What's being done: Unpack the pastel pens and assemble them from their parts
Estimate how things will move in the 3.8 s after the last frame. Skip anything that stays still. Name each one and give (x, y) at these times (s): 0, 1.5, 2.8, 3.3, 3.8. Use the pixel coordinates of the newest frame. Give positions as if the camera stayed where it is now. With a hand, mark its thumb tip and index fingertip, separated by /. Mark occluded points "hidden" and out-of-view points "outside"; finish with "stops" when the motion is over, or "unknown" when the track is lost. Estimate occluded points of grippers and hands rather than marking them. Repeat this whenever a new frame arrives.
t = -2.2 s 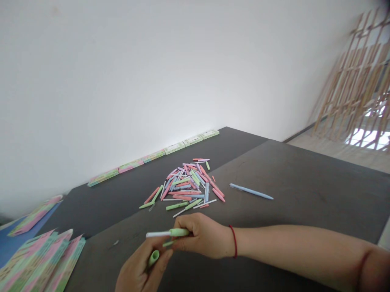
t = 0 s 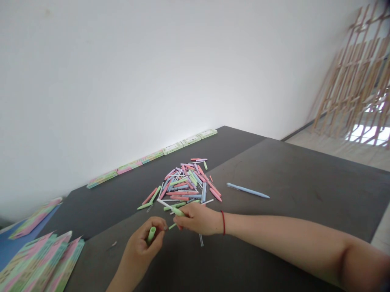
green pen front section with white refill: (177, 212) (174, 214) (178, 213) (179, 212) (177, 224)
green pen rear barrel: (151, 235) (149, 240) (156, 246) (153, 241) (151, 243)
right hand: (176, 222)/(181, 231) (171, 223)/(177, 233) (173, 224)/(176, 234) (174, 223)/(172, 229) (173, 231)/(175, 231)

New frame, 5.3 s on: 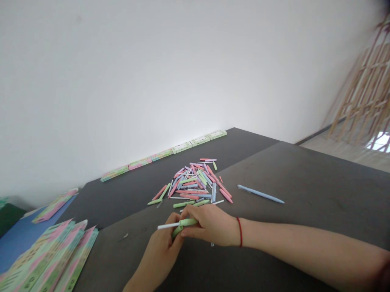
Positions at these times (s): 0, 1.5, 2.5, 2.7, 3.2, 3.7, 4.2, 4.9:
green pen front section with white refill: (186, 222) (190, 230) (187, 223) (191, 221) (186, 222) (186, 224) stops
left hand: (184, 229)/(187, 232) (184, 236)/(184, 240) (178, 228)/(179, 233) (179, 228)/(180, 229) (178, 227)/(180, 228) (180, 227)/(181, 229) stops
right hand: (183, 235)/(185, 223) (190, 231)/(195, 240) (191, 220)/(194, 225) (190, 229)/(190, 219) (190, 221)/(194, 225) (190, 224)/(193, 229) (190, 228)/(192, 224) (189, 230)/(193, 226)

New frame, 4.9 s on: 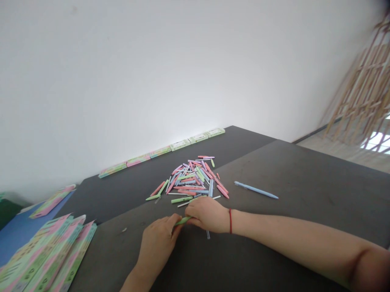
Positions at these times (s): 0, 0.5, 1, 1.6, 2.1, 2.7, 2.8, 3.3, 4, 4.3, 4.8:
green pen front section with white refill: (185, 220) (186, 221) (230, 186) (237, 188) (257, 195) stops
green pen rear barrel: (178, 224) (183, 222) (217, 179) (231, 185) (237, 187) stops
pink pen front section with tapered tip: (222, 191) (222, 191) (222, 191) (222, 191) (216, 192) (190, 224) (189, 224) (189, 224) (190, 221) stops
pink pen rear barrel: hidden hidden hidden hidden hidden hidden hidden hidden (199, 222) (198, 232) (187, 231)
left hand: (180, 223)/(179, 225) (181, 224)/(185, 221) (171, 215)/(171, 202) (170, 218)/(173, 214) (176, 220)/(178, 218) (187, 227)/(190, 229) (187, 226)/(189, 229) (188, 227)/(190, 230) (193, 231)/(192, 215) (194, 237)/(197, 235) (185, 233)/(188, 232)
right hand: (186, 224)/(190, 220) (188, 223)/(191, 231) (236, 190)/(240, 193) (242, 199)/(242, 195) (220, 195)/(224, 195) (198, 189)/(203, 189) (205, 178)/(208, 177) (206, 178)/(208, 173) (211, 219)/(209, 216) (204, 231)/(204, 226) (206, 228)/(199, 217)

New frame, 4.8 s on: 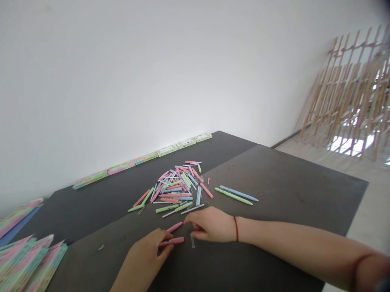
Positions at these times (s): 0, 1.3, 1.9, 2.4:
small metal pen spring: (193, 242) (193, 228) (185, 231) (183, 229)
left hand: (170, 245)/(174, 243) (170, 251)/(174, 254) (184, 241)/(183, 248) (185, 238)/(186, 250)
right hand: (192, 237)/(185, 226) (196, 230)/(194, 227) (190, 232)/(186, 233) (186, 235)/(180, 227)

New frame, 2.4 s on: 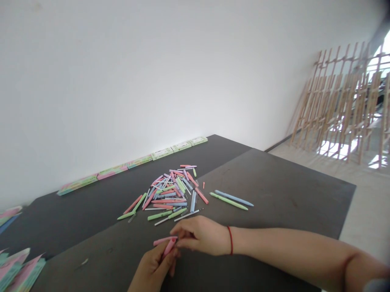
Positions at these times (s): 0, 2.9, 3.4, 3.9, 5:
pink pen rear barrel: (169, 247) hidden hidden (160, 245) (164, 248)
right hand: (178, 244)/(172, 236) (167, 178)/(166, 176) (158, 181)/(159, 177) (160, 186)/(160, 192) (178, 242)/(179, 238)

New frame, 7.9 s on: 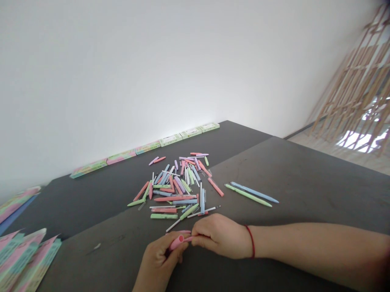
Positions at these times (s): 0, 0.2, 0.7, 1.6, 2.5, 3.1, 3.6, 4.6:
pink pen rear barrel: (176, 243) (172, 241) (174, 247) (168, 243) (171, 239) (168, 235) (170, 233) (163, 232)
small pink pen plunger: (189, 238) (189, 238) (191, 243) (189, 239) (194, 233) (193, 228) (191, 236) (190, 226)
left hand: (187, 244)/(190, 237) (185, 241)/(186, 244) (185, 246)/(188, 258) (184, 242)/(186, 247) (185, 241)/(184, 246) (182, 237)/(182, 238) (184, 236)/(186, 238) (177, 232)/(179, 234)
right hand: (192, 243)/(195, 245) (194, 243)/(196, 240) (194, 249)/(197, 246) (194, 243)/(191, 246) (193, 236)/(191, 238) (194, 234)/(183, 230) (194, 240)/(187, 234) (192, 226)/(194, 225)

